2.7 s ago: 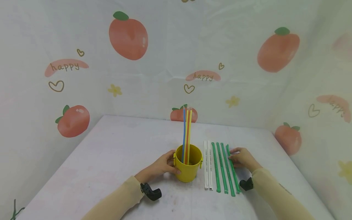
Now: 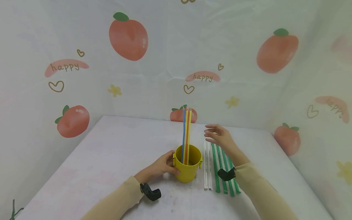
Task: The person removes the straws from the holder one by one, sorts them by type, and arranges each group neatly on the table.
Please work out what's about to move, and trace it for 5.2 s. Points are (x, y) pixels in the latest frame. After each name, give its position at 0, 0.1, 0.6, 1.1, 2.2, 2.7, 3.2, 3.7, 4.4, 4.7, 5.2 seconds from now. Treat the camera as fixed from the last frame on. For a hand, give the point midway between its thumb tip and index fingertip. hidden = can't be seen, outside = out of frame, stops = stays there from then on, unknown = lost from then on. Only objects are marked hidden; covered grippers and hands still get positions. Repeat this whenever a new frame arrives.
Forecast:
yellow straw: (189, 137) (189, 137) (189, 137) (189, 137) (194, 136) (203, 128) (226, 115) (237, 129) (240, 152) (240, 160) (240, 167)
right hand: (205, 130) (201, 129) (190, 127) (187, 131) (192, 128) (205, 114) (229, 103) (238, 116) (239, 137) (238, 145) (236, 155)

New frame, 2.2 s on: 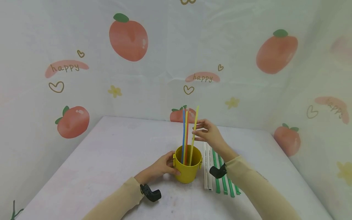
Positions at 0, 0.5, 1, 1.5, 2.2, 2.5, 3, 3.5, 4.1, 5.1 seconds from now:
yellow straw: (194, 136) (203, 129) (226, 115) (237, 130) (240, 152) (240, 160) (240, 168) stops
right hand: (192, 128) (205, 115) (229, 104) (237, 116) (239, 137) (238, 146) (236, 155) stops

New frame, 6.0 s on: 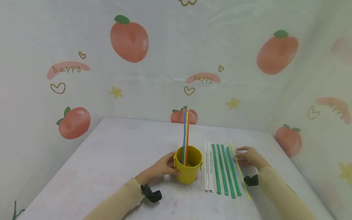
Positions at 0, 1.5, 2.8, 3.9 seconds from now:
red straw: (188, 139) (188, 139) (188, 139) (194, 135)
yellow straw: (186, 139) (186, 139) (186, 139) (192, 135)
right hand: (236, 155) (191, 129) (185, 141) (192, 135)

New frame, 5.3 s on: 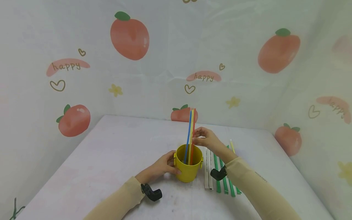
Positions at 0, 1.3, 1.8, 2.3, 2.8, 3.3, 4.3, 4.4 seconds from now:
red straw: (194, 136) (213, 114) (239, 114) (241, 127) (242, 134) (244, 143) (247, 167) (247, 168)
right hand: (191, 138) (214, 111) (242, 106) (244, 118) (245, 126) (244, 134) (243, 157) (243, 158)

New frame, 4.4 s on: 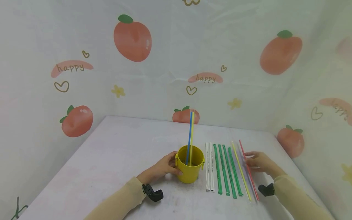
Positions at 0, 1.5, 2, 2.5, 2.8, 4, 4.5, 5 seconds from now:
right hand: (245, 160) (243, 162) (243, 162) (243, 162) (243, 162) (211, 126) (194, 133) (190, 139)

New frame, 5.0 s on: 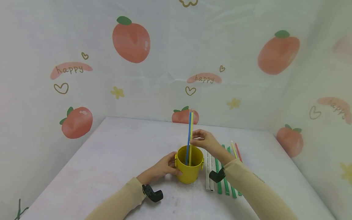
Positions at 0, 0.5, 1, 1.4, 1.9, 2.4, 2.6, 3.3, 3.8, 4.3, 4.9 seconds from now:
yellow straw: (191, 139) (193, 138) (201, 132) (219, 116) (244, 117) (252, 133) (252, 141) (252, 164) (251, 169) stops
right hand: (189, 139) (190, 140) (200, 128) (220, 111) (247, 109) (254, 125) (252, 132) (249, 153) (248, 159) (247, 161) (246, 162)

